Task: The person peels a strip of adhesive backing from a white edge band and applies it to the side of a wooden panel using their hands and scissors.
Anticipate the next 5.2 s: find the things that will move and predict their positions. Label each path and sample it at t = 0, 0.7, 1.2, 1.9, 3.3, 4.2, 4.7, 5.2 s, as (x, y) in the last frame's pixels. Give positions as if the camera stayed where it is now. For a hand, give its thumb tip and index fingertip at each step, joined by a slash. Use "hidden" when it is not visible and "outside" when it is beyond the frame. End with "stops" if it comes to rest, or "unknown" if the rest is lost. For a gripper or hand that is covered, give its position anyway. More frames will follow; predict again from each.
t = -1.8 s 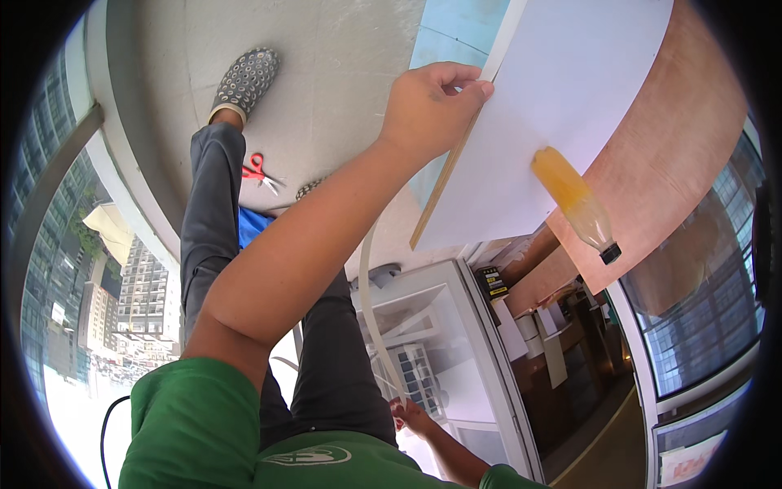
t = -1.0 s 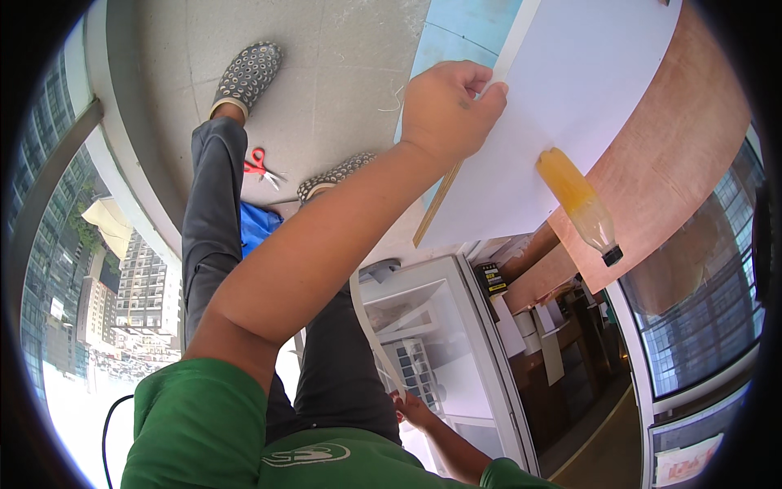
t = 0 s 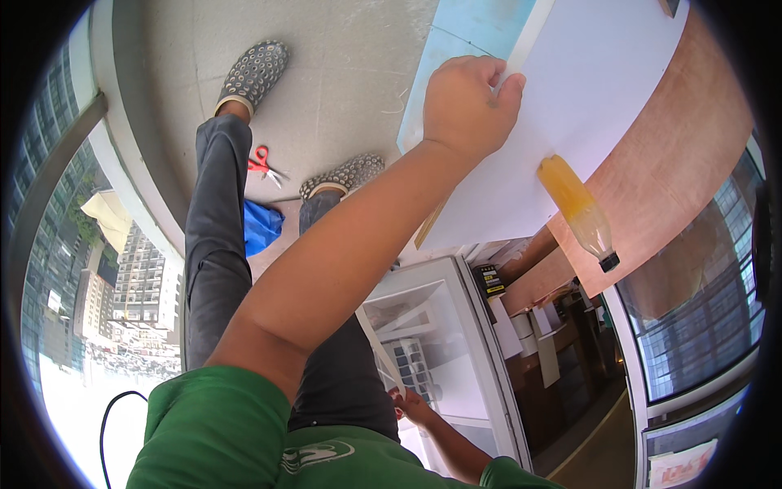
white edge band strip: (367, 324) (363, 316) (363, 320) (364, 318) (371, 326) (389, 316) (387, 316) (383, 315)
left hand: (519, 84)/(498, 68) (490, 126)/(476, 111) (490, 131)/(476, 114) (472, 159)/(459, 143) (448, 206)/(436, 187) (430, 213)/(422, 199) (425, 211)/(420, 194) (421, 230)/(416, 216)
right hand: (390, 401)/(387, 395) (392, 399)/(388, 394) (391, 399)/(388, 393) (390, 398)/(388, 392) (387, 390)/(384, 389) (380, 396)/(376, 389) (380, 378)/(379, 368) (379, 376)/(376, 367)

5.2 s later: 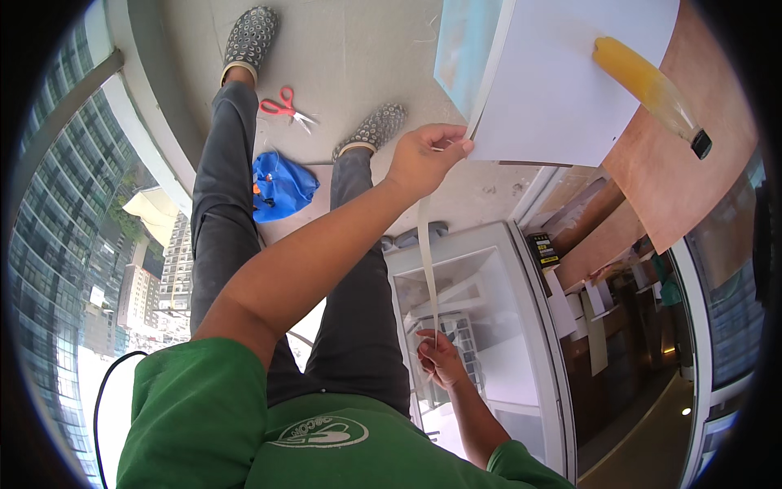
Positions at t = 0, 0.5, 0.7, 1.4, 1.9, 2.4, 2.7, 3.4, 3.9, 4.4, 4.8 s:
white edge band strip: (428, 263) (417, 268) (416, 268) (421, 277) (417, 285) (411, 294) (394, 254) (390, 249) (413, 273) (462, 303) (486, 298)
left hand: (470, 146)/(463, 135) (477, 147)/(468, 137) (478, 148)/(468, 136) (469, 167)/(465, 151) (474, 169)/(465, 149) (525, 146)/(468, 99) (545, 64)/(478, 20) (462, 90)/(450, 84) (437, 116)/(407, 116) (385, 331)/(400, 308) (428, 381)/(425, 379)
right hand: (422, 346)/(419, 335) (425, 344)/(420, 335) (425, 343)/(419, 334) (425, 340)/(420, 331) (420, 340)/(416, 330) (409, 332)/(406, 321) (400, 331)/(397, 319) (399, 326)/(396, 314) (409, 325)/(408, 310) (461, 345)/(461, 310) (494, 320)/(494, 288)

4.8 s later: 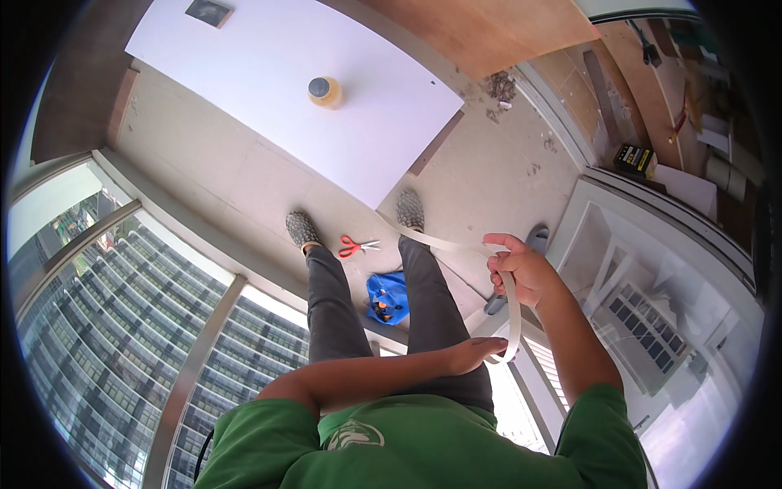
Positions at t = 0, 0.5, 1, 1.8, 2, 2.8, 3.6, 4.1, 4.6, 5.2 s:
white edge band strip: (489, 253) (479, 242) (485, 205) (611, 214) (630, 180) (565, 257) (555, 176) (479, 146) (414, 233) (426, 233)
left hand: (505, 353)/(515, 355) (500, 298)/(509, 300) (405, 204)/(417, 210) (395, 326)/(417, 252) (423, 257)/(421, 224) (321, 140)/(363, 115) (408, 136)/(407, 126) (413, 110)/(407, 99) (406, 106)/(409, 100) (404, 106)/(406, 96)
right hand: (493, 264)/(486, 241) (519, 308)/(474, 331) (523, 379)/(524, 368) (542, 190)/(515, 169) (541, 165)/(508, 126) (304, 331)/(298, 329) (310, 283)/(309, 284) (336, 246)/(332, 249) (339, 239)/(335, 249) (337, 244)/(338, 253)

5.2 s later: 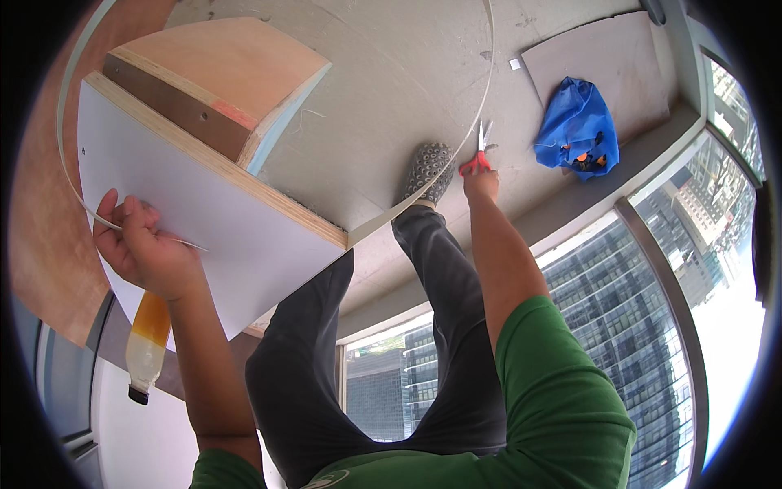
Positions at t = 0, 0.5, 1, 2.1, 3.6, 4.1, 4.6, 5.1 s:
white edge band strip: (489, 67) (483, 71) (474, 8) outside (99, 137) (101, 137) (103, 123) (101, 107)
red-handled scissors: (480, 153) (475, 168) (489, 267) (373, 330) (361, 284) stops
left hand: (126, 200)/(118, 193) (132, 195)/(122, 188) (162, 162)/(144, 159) (172, 157)/(156, 160) (164, 181)/(129, 166) stops
right hand: (468, 170)/(483, 171) (470, 193)/(474, 198) (491, 284)/(491, 269) (378, 317)/(419, 340) (333, 247)/(373, 306) (330, 251)/(375, 304) (334, 259)/(391, 303) (342, 254)/(387, 301)

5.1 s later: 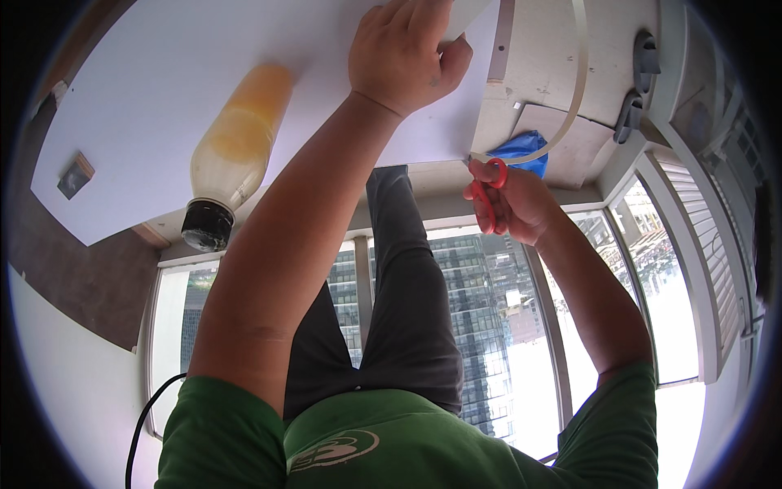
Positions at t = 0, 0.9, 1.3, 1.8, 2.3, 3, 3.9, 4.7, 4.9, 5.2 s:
white edge band strip: (580, 55) (527, 55) outside outside (663, 163) outside hidden hidden hidden hidden
red-handled scissors: (483, 182) (491, 198) (503, 169) (491, 142) (480, 252) (462, 335) (575, 335) (690, 312) (732, 291) hidden
left hand: (447, 36)/outside (442, 29)/(437, 2) (426, 17)/outside (423, 12)/outside (551, 255)/(570, 228) outside unknown
right hand: (477, 159)/(479, 197) (485, 207)/(479, 219) (480, 184)/(482, 163) (474, 162)/(471, 145) (466, 267)/(465, 260) (450, 344)/(449, 335) (573, 341)/(569, 331) (692, 308)/(690, 302) (740, 281)/(732, 286) unknown

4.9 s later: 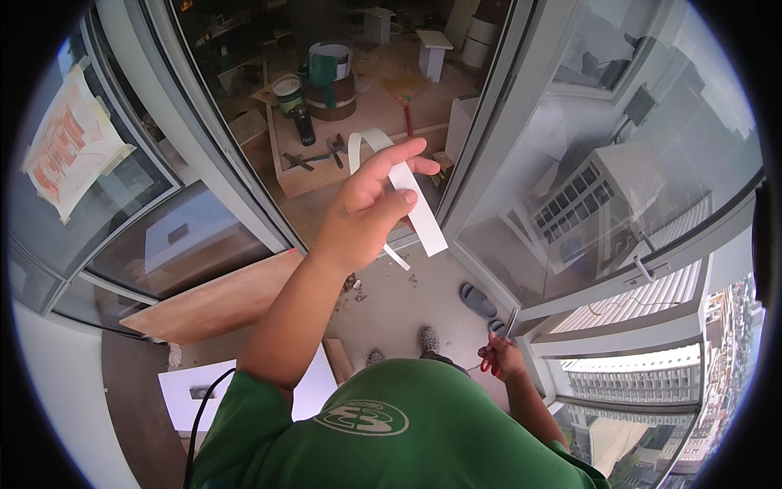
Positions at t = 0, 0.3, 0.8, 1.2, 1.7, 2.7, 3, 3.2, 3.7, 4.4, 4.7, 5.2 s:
white edge band strip: (367, 137) (414, 117) (412, 167) (383, 141) (382, 168) (371, 185) (375, 187) (376, 191) (367, 259) (472, 265) (523, 131) (415, 244)
red-handled scissors: (499, 346) (473, 282) (425, 183) (451, 195) (511, 285) (504, 284) (502, 290) (503, 294) (505, 295) (503, 279) (503, 289) (502, 276)
left hand: (410, 200)/(422, 147) (436, 202)/(454, 157) (396, 308)/(393, 266) (378, 200)/(399, 195) (325, 81)/(331, 79) (327, 75)/(314, 51) (339, 77)/(319, 52) (341, 82)/(323, 55) (299, 71)/(290, 49) (528, 163)/(518, 169) (529, 154)/(517, 156) (519, 151)/(511, 156)
right hand: (489, 338)/(489, 347) (461, 272)/(448, 273) (417, 162)/(402, 164) (434, 207)/(410, 205) (501, 292)/(493, 293) (496, 295)/(492, 297) (495, 299)/(490, 301) (495, 302)/(490, 305) (494, 293)/(489, 299) (504, 260)/(496, 270) (500, 271)/(493, 283) (489, 269)/(483, 270)

